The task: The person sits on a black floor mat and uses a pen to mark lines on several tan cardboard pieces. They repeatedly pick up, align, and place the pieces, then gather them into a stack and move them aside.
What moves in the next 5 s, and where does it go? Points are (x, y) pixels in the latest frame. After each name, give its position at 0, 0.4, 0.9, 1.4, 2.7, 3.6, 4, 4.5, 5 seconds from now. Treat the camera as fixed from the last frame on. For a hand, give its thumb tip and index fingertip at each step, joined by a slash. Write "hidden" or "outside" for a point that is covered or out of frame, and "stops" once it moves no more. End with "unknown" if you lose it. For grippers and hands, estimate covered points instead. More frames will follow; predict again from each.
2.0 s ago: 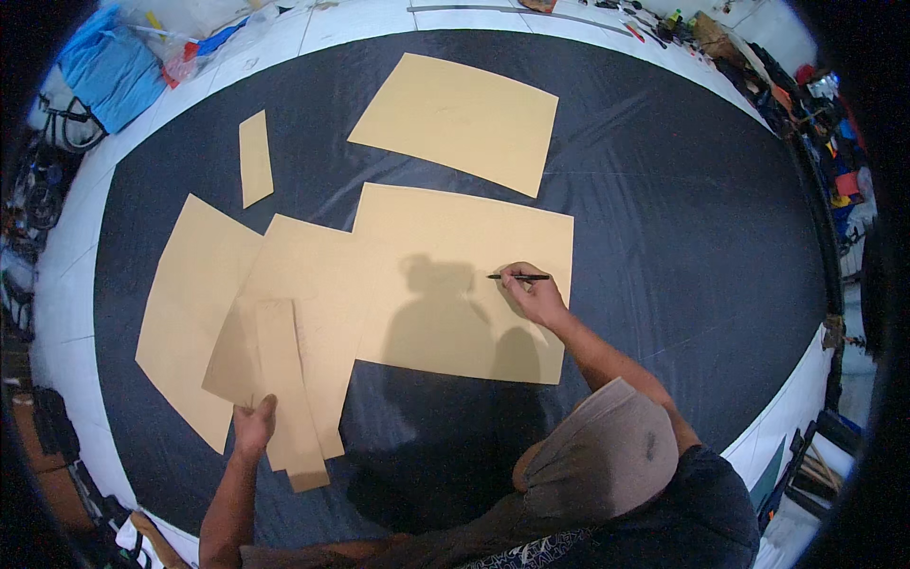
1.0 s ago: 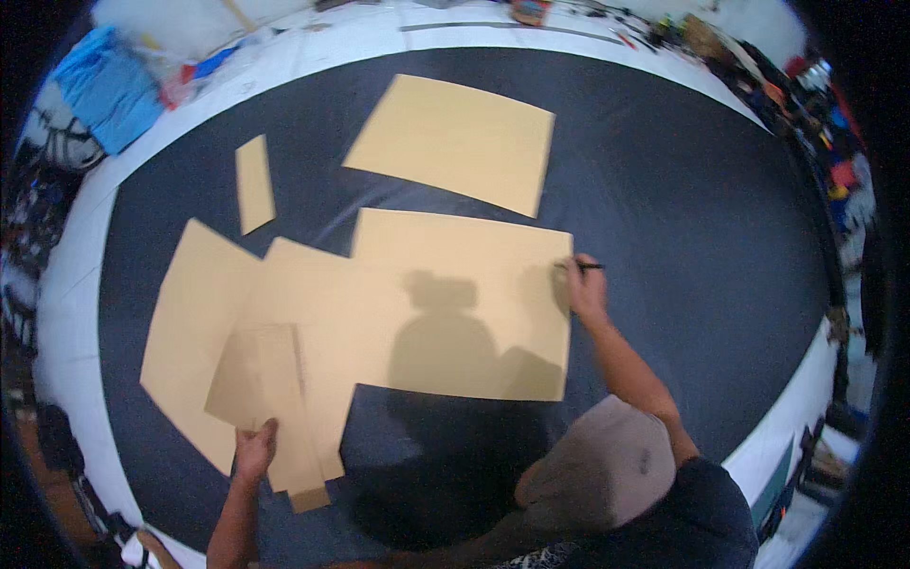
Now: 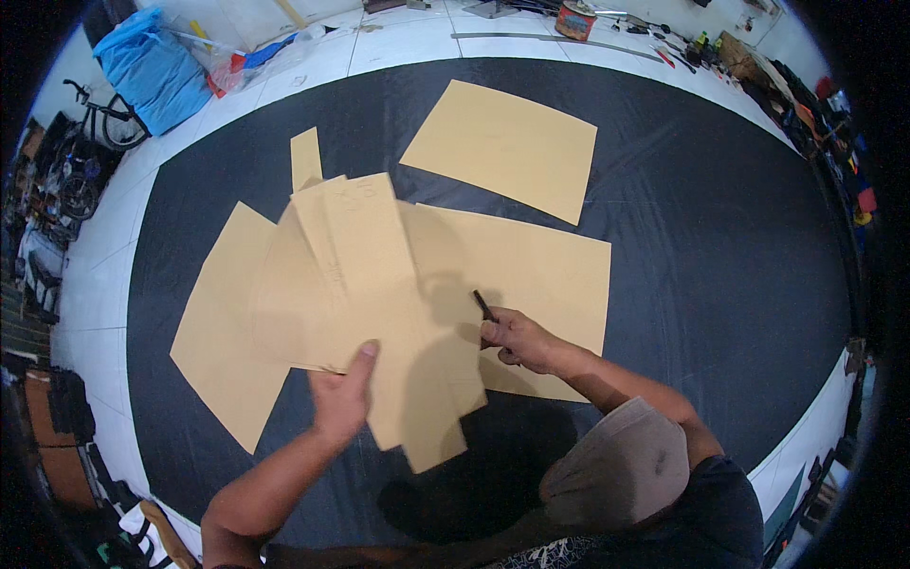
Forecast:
black pen: (486, 309) (541, 285) (588, 274) (596, 271) (599, 248) (296, 325) (250, 328) (254, 314) (300, 231)
bunch of tan cardboard pieces: (373, 310) (475, 312) (517, 300) (510, 303) (516, 292) (497, 274) stops
large creased tan cardboard sheet: (225, 320) (225, 320) (237, 314) (247, 306) (232, 329) (326, 380) (335, 378) stops
narrow tan cardboard strip: (306, 159) (306, 159) (306, 159) (306, 159) (306, 159) (306, 159) (306, 159) (306, 159) (302, 182)
cigarette: (327, 370) (526, 374) hidden hidden (184, 455) (319, 482) (294, 443) (266, 392) hidden
left hand: (371, 350)/(363, 333) (539, 378)/(537, 376) (333, 334)/(310, 310) (284, 377)/(260, 338) (191, 440)/(190, 439) (326, 471)/(320, 475) (280, 380)/(264, 377) stops
right hand: (478, 325)/(469, 327) (543, 318)/(542, 294) (584, 303)/(594, 271) (590, 286)/(596, 267) (586, 259)/(602, 247) (296, 343)/(296, 338) (249, 342)/(252, 339) (250, 325)/(252, 322) (297, 230)/(297, 220)

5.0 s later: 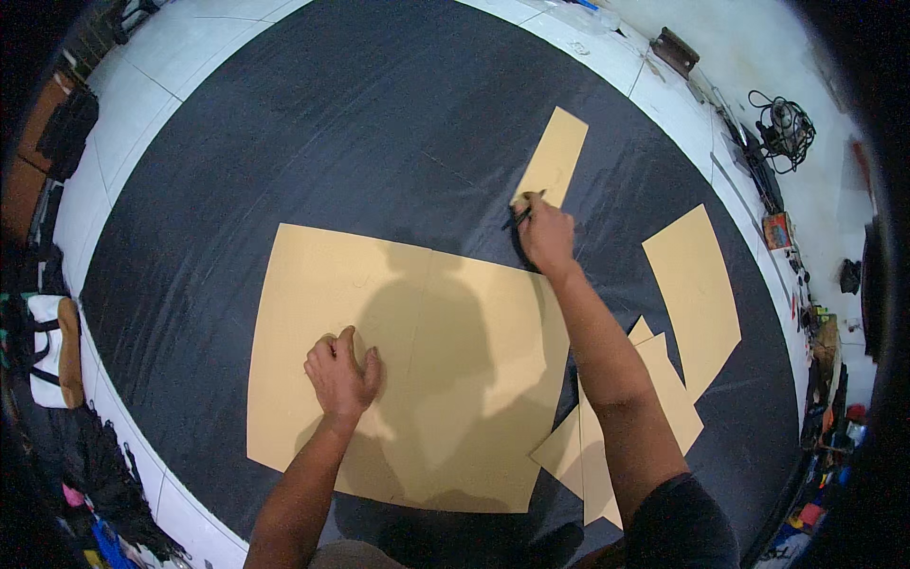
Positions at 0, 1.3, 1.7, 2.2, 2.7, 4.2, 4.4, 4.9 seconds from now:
black pen: (522, 212) (557, 191) (575, 206) (537, 196) (601, 252) (618, 250) (630, 259) (635, 428)
narrow tan cardboard strip: (552, 161) (496, 223) (497, 223) (501, 225) (542, 237) (581, 254) (580, 267) (628, 457)
left hand: (371, 354)/(349, 329) (371, 354)/(350, 330) (371, 353)/(351, 330) (367, 353)/(348, 328) (364, 351)/(345, 328) (366, 350)/(347, 328) (368, 347)/(347, 326) (355, 344)/(339, 321)
right hand: (522, 210)/(527, 198) (540, 188)/(539, 185) (564, 196)/(579, 191) (520, 198)/(522, 190) (569, 249)/(616, 242) (599, 266)/(619, 250) (618, 268)/(631, 259) (611, 435)/(633, 416)

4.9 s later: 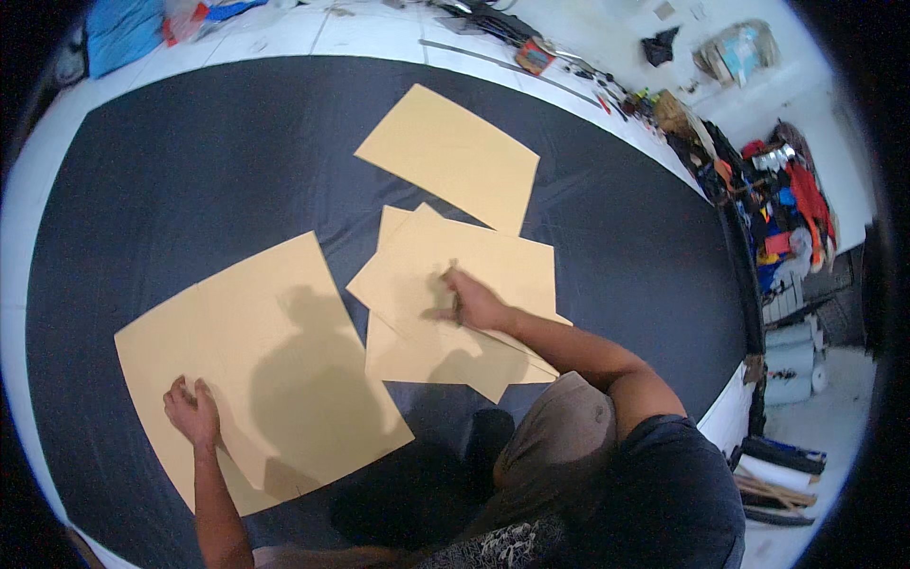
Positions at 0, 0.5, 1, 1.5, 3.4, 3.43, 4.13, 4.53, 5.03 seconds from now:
black pen: (455, 294) (524, 253) (534, 271) (542, 259) (514, 204) (502, 202) (483, 225) (493, 235) (390, 350)
bunch of tan cardboard pieces: (448, 302) (448, 302) (478, 312) (452, 308) (325, 333) stops
large creased tan cardboard sheet: (263, 373) (263, 373) (263, 373) (263, 373) (245, 398) (237, 404) (242, 404) (214, 409) (232, 363)
rectangular tan cardboard sheet: (505, 270) (505, 270) (445, 294) (415, 320) (366, 232) stops
rectangular tan cardboard sheet: (455, 154) (455, 154) (455, 154) (455, 154) (469, 146) (456, 147) (454, 164) (463, 173) (431, 263)
narrow tan cardboard strip: (491, 316) (491, 316) (501, 334) (491, 324) hidden hidden hidden hidden hidden
cigarette: hidden (401, 434) (408, 366) (364, 360) hidden hidden hidden hidden (258, 408)
left hand: (197, 386)/(178, 378) (422, 441)/(394, 434) (432, 355)/(406, 359) (388, 353)/(371, 351) (200, 486)/(164, 490) (201, 483)/(164, 487) (180, 489)/(176, 480) (185, 478)/(163, 447) (279, 412)/(255, 386)
right hand: (435, 315)/(447, 286) (506, 261)/(524, 237) (519, 276)/(528, 266) (526, 261)/(524, 262) (495, 212)/(492, 204) (500, 211)/(496, 203) (484, 238)/(479, 228) (495, 236)/(492, 224) (387, 349)/(385, 343)

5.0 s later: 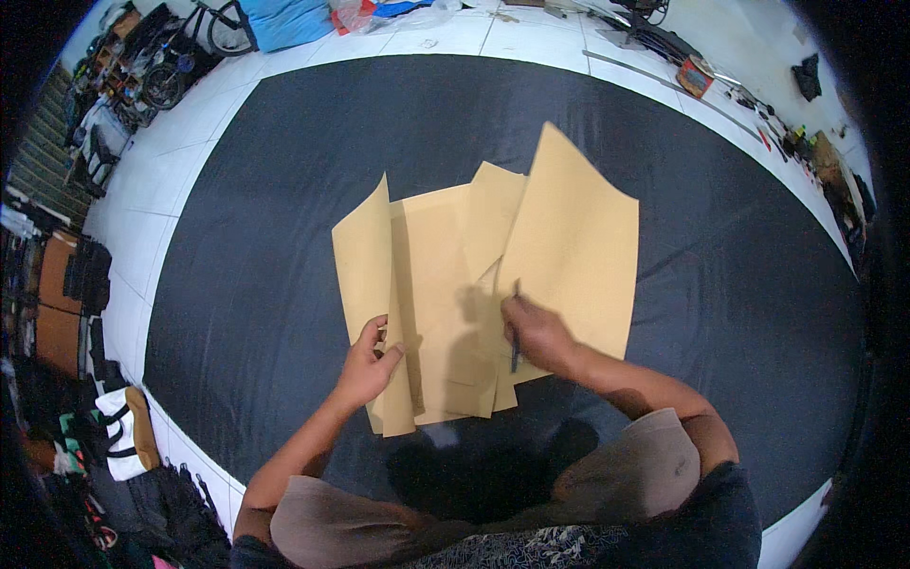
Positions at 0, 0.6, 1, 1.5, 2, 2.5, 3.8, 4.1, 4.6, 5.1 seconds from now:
black pen: (515, 324) (594, 300) (565, 280) (552, 266) (566, 233) outside hidden outside hidden hidden
bunch of tan cardboard pieces: (448, 292) (448, 292) (423, 204) (378, 211) (316, 224) (44, 374) hidden hidden hidden hidden
large creased tan cardboard sheet: (373, 299) (408, 317) (465, 317) (464, 332) (495, 308) (438, 324) outside stops
rectangular tan cardboard sheet: (498, 192) (498, 192) (509, 194) (451, 178) (350, 157) hidden hidden hidden hidden hidden
rectangular tan cardboard sheet: (572, 256) (530, 315) hidden hidden hidden hidden hidden hidden hidden hidden
cigarette: (381, 339) (372, 351) (349, 346) hidden hidden hidden hidden hidden hidden outside
left hand: (398, 347)/(385, 321) (395, 342)/(382, 331) (370, 339)/(357, 343) (378, 356)/(380, 346) (395, 385)/(394, 373) outside unknown
right hand: (513, 323)/(513, 317) (578, 299)/(603, 276) (550, 282)/(574, 254) (527, 267)/(538, 255) (534, 243)/(534, 231) (365, 79)/(373, 73) unknown

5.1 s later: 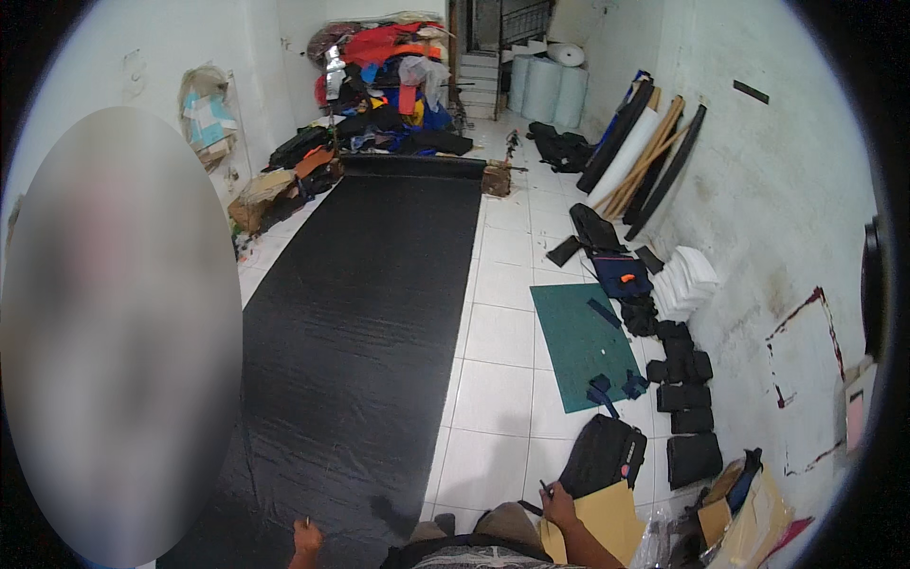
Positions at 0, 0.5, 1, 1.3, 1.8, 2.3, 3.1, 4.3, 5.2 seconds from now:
black pen: (547, 491) (527, 421) (507, 361) (490, 393) (465, 409) (436, 418) (338, 490) hidden hidden
cigarette: (307, 522) hidden hidden hidden outside outside hidden hidden hidden
left hand: (309, 522)/(309, 526) (396, 500)/(386, 491) (412, 563)/(395, 555) outside outside outside outside outside unknown
right hand: (541, 490)/(549, 492) (575, 468)/(586, 468) (504, 369)/(511, 369) (489, 405)/(500, 404) (465, 420)/(473, 415) (434, 431)/(441, 424) (347, 499)/(348, 492) unknown

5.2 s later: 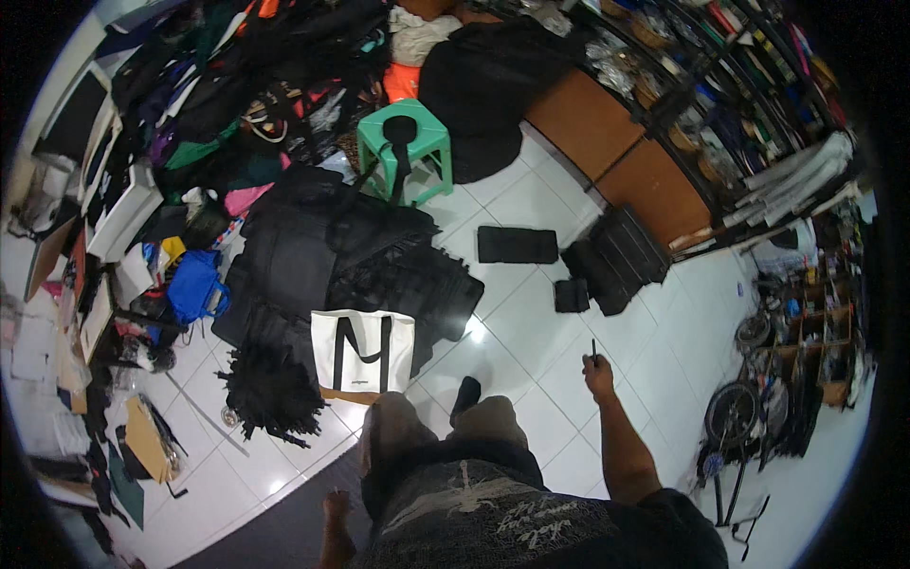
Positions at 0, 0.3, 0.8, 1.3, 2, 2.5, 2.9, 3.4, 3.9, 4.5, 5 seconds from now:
black pen: (594, 354) (544, 346) (495, 317) (457, 278) (459, 230) (427, 177) (289, 274) hidden hidden (401, 404) (484, 413)
cigarette: hidden (374, 490) (375, 525) (440, 529) (473, 498) (502, 467) (541, 463) (584, 455) (586, 493) hidden hidden
left hand: (348, 492)/(347, 496) (383, 491)/(386, 491) (379, 518)/(384, 518) (443, 519)/(448, 519) (484, 481)/(494, 482) (498, 464)/(507, 460) (583, 400)/(589, 395) (575, 456)/(579, 450) (580, 490)/(582, 485) (637, 431)/(638, 424) (615, 513)/(615, 509)
right hand: (585, 357)/(585, 365) (537, 356)/(547, 357) (491, 330)/(504, 326) (457, 291)/(468, 288) (461, 239)/(471, 237) (433, 181)/(441, 178) (290, 286)/(286, 272) (412, 318)/(409, 300) (414, 363)/(405, 346) (411, 412)/(405, 391) (496, 417)/(490, 405)

